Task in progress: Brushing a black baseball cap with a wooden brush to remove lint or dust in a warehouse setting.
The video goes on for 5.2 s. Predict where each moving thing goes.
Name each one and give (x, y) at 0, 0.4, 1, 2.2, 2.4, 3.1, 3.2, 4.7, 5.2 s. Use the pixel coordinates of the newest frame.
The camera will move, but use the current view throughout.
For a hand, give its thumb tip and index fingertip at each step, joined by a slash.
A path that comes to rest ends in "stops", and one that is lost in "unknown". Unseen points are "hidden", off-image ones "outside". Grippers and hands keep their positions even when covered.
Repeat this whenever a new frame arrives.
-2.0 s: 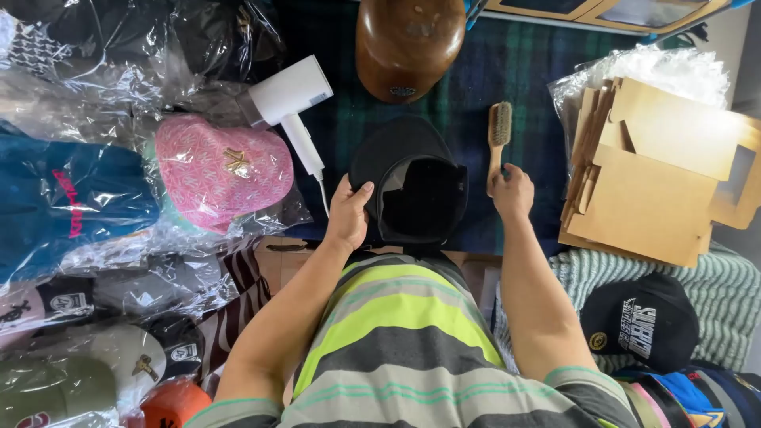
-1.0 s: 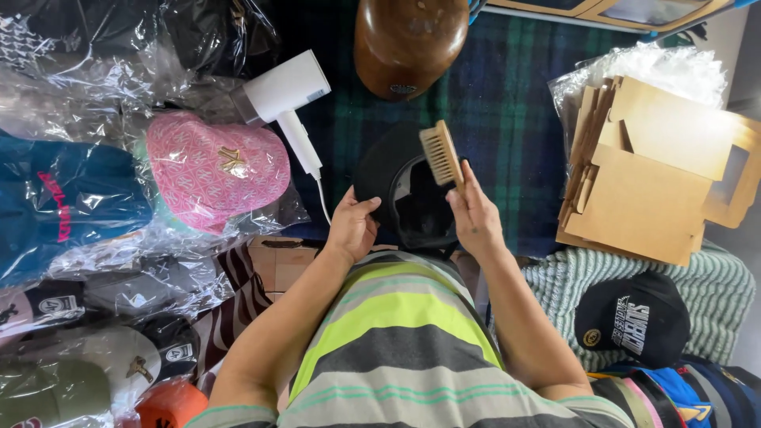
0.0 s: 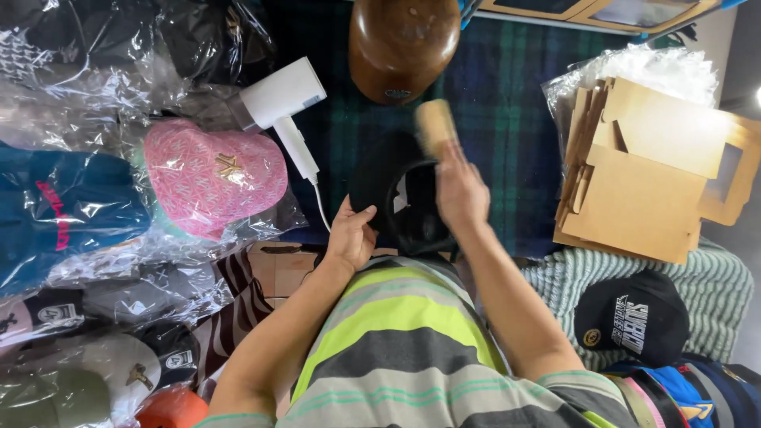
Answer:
black baseball cap: (402, 193) (400, 190) (419, 179) (415, 177) (408, 191) (402, 183) (405, 187) (405, 169) (414, 143)
wooden brush: (440, 133) (449, 137) (375, 171) (380, 176) (469, 124) (428, 132) (495, 119) (418, 129) (376, 215)
left hand: (379, 205)/(370, 183) (377, 202)/(366, 181) (376, 204)/(366, 182) (372, 202)/(360, 182) (372, 206)/(360, 185) (371, 200)/(358, 182) (369, 204)/(351, 188) (358, 153)/(363, 142) (349, 141)/(353, 129)
right hand: (445, 163)/(449, 141) (448, 168)/(454, 145) (403, 198)/(397, 178) (404, 209)/(400, 187) (466, 158)/(477, 129) (440, 173)/(441, 158) (491, 155)/(509, 128) (433, 159)/(438, 137) (399, 227)/(397, 211)

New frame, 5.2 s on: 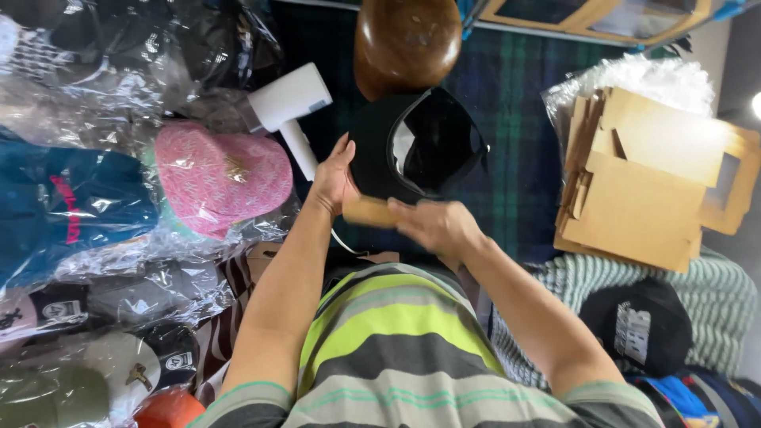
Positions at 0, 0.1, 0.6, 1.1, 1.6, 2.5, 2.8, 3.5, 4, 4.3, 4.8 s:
black baseball cap: (416, 145) (414, 144) (413, 148) (394, 145) (387, 151) (389, 150) (397, 148) (395, 145) (398, 153) (401, 159) (399, 144)
wooden brush: (378, 213) (396, 195) (421, 168) (441, 195) (434, 161) (391, 175) (395, 179) (434, 168) (412, 153) (412, 154) (410, 179)
left hand: (353, 143)/(356, 131) (351, 145)/(355, 134) (360, 162)/(357, 146) (339, 159)/(337, 138) (346, 180)/(335, 159) (347, 180)/(340, 158) (353, 174)/(349, 153) (347, 167)/(339, 152) (343, 172)/(338, 148) (352, 176)/(350, 153) (349, 171)/(345, 156)
right hand: (400, 225)/(399, 210) (415, 213)/(412, 196) (439, 199)/(445, 170) (458, 228)/(462, 203) (449, 184)/(447, 172) (412, 196)/(406, 189) (413, 207)/(409, 192) (446, 197)/(447, 181) (424, 183)/(422, 174) (421, 175)/(424, 161) (426, 202)/(426, 189)

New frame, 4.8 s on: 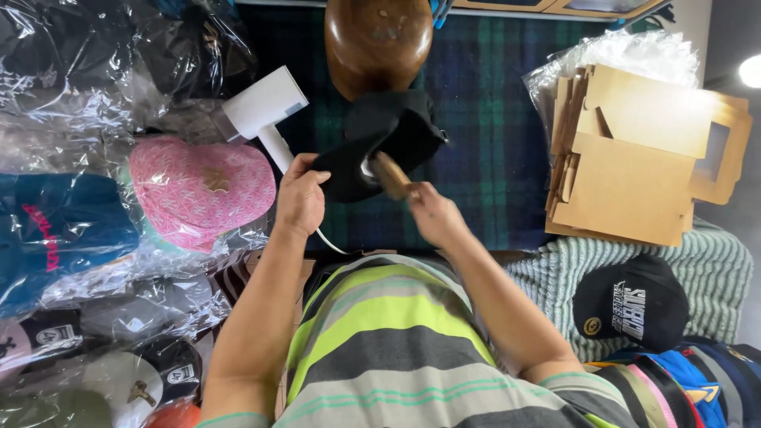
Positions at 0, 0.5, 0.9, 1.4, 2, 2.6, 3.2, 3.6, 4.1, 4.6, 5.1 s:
black baseball cap: (378, 145) (370, 150) (380, 156) (379, 156) (373, 163) (373, 171) (378, 168) (385, 149) (383, 146) (400, 157) (390, 160)
wooden brush: (394, 178) (427, 162) (401, 166) (380, 182) (445, 154) (408, 103) (351, 82) (405, 176) (385, 171) (371, 166) (415, 161)
left hand: (330, 177)/(324, 162) (323, 165)/(317, 145) (330, 166)/(328, 148) (333, 168)/(329, 151) (313, 170)/(305, 154) (325, 177)/(319, 162) (360, 160)/(346, 143) (338, 156)/(338, 156) (337, 160)/(333, 162) (349, 166)/(345, 166) (343, 167)/(341, 166)
right hand: (411, 201)/(410, 188) (439, 189)/(440, 173) (418, 196)/(419, 179) (393, 209)/(393, 192) (460, 180)/(457, 166) (429, 135)/(437, 132) (401, 113)/(396, 107) (423, 209)/(419, 188) (399, 192)/(396, 176) (384, 190)/(380, 177) (420, 182)/(427, 180)

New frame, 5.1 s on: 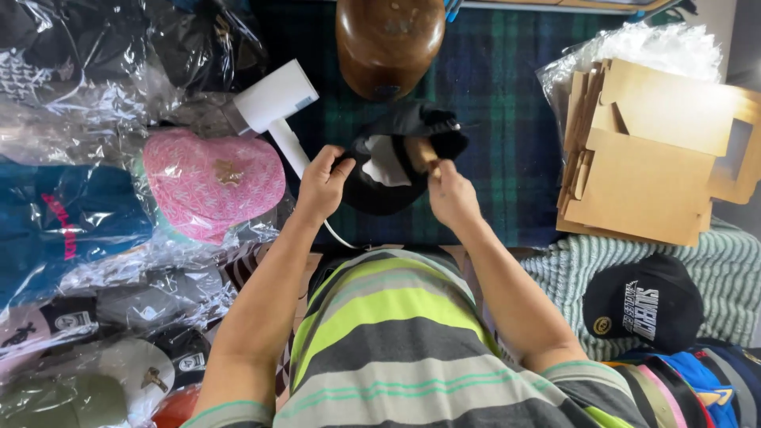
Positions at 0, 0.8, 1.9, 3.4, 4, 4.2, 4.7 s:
black baseball cap: (398, 155) (404, 157) (395, 167) (371, 119) (372, 132) (374, 146) (380, 141)
wooden brush: (423, 156) (414, 149) (393, 75) (387, 154) (397, 179) (398, 138) (485, 87)
left hand: (351, 161)/(349, 161) (365, 144)/(360, 143) (395, 125)/(393, 121) (331, 135)/(343, 126) (369, 71)/(363, 84) (386, 83)/(361, 79) (379, 85)/(347, 79)
right hand: (428, 177)/(436, 175) (430, 173)/(430, 170) (406, 134)/(413, 116) (401, 189)/(399, 177) (434, 199)/(416, 180) (441, 165)/(418, 142) (473, 133)/(482, 139)

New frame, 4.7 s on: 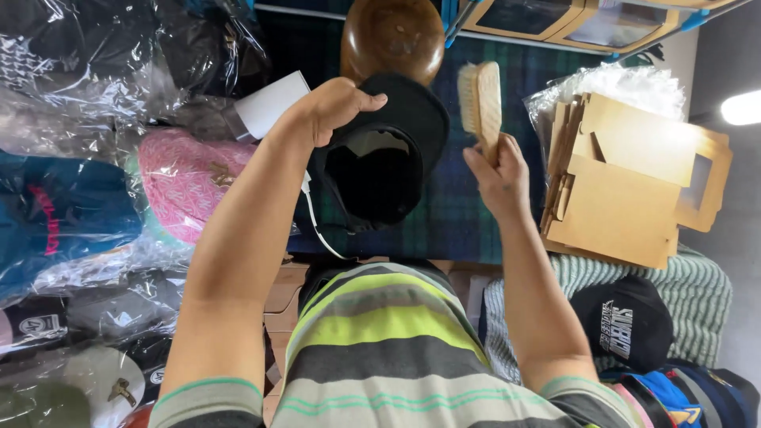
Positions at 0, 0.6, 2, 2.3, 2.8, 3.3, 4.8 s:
black baseball cap: (383, 152) (384, 152) (403, 129) (412, 126) (397, 134) (400, 129) (399, 140)
wooden brush: (483, 109) (450, 125) (408, 186) (414, 184) (392, 169) (401, 182) (400, 166)
left hand: (387, 99)/(355, 92) (383, 100)/(364, 94) (380, 107)/(388, 118) (395, 107)/(397, 113) (366, 112)/(369, 120) stops
right hand: (470, 151)/(477, 157) (450, 160)/(463, 146) (420, 204)/(414, 202) (424, 198)/(419, 200) (408, 190)/(415, 183) (415, 199)/(411, 197) (423, 188)/(419, 182)

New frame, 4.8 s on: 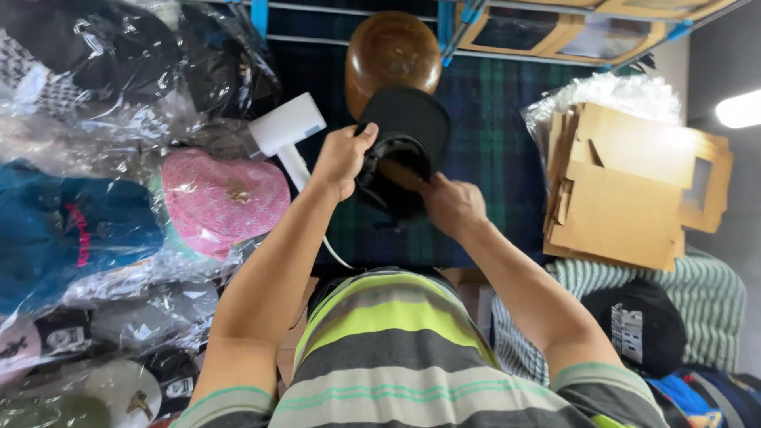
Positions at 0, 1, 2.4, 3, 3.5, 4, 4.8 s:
black baseball cap: (402, 152) (383, 149) (409, 146) (386, 148) (375, 175) (394, 173) (378, 167)
wooden brush: (404, 177) (424, 181) (405, 178) (429, 177) (429, 163) (391, 206) (435, 170)
left hand: (373, 125)/(376, 133) (340, 172)/(353, 166) (388, 119)/(388, 131) (341, 176)/(355, 172) (348, 204)/(334, 188) (373, 172)/(371, 184) (338, 181)/(338, 175)
right hand: (427, 197)/(423, 192) (435, 205)/(439, 197) (426, 205)/(425, 197) (435, 205)/(442, 192) (434, 188)/(441, 167) (396, 218)/(395, 209) (441, 200)/(448, 183)

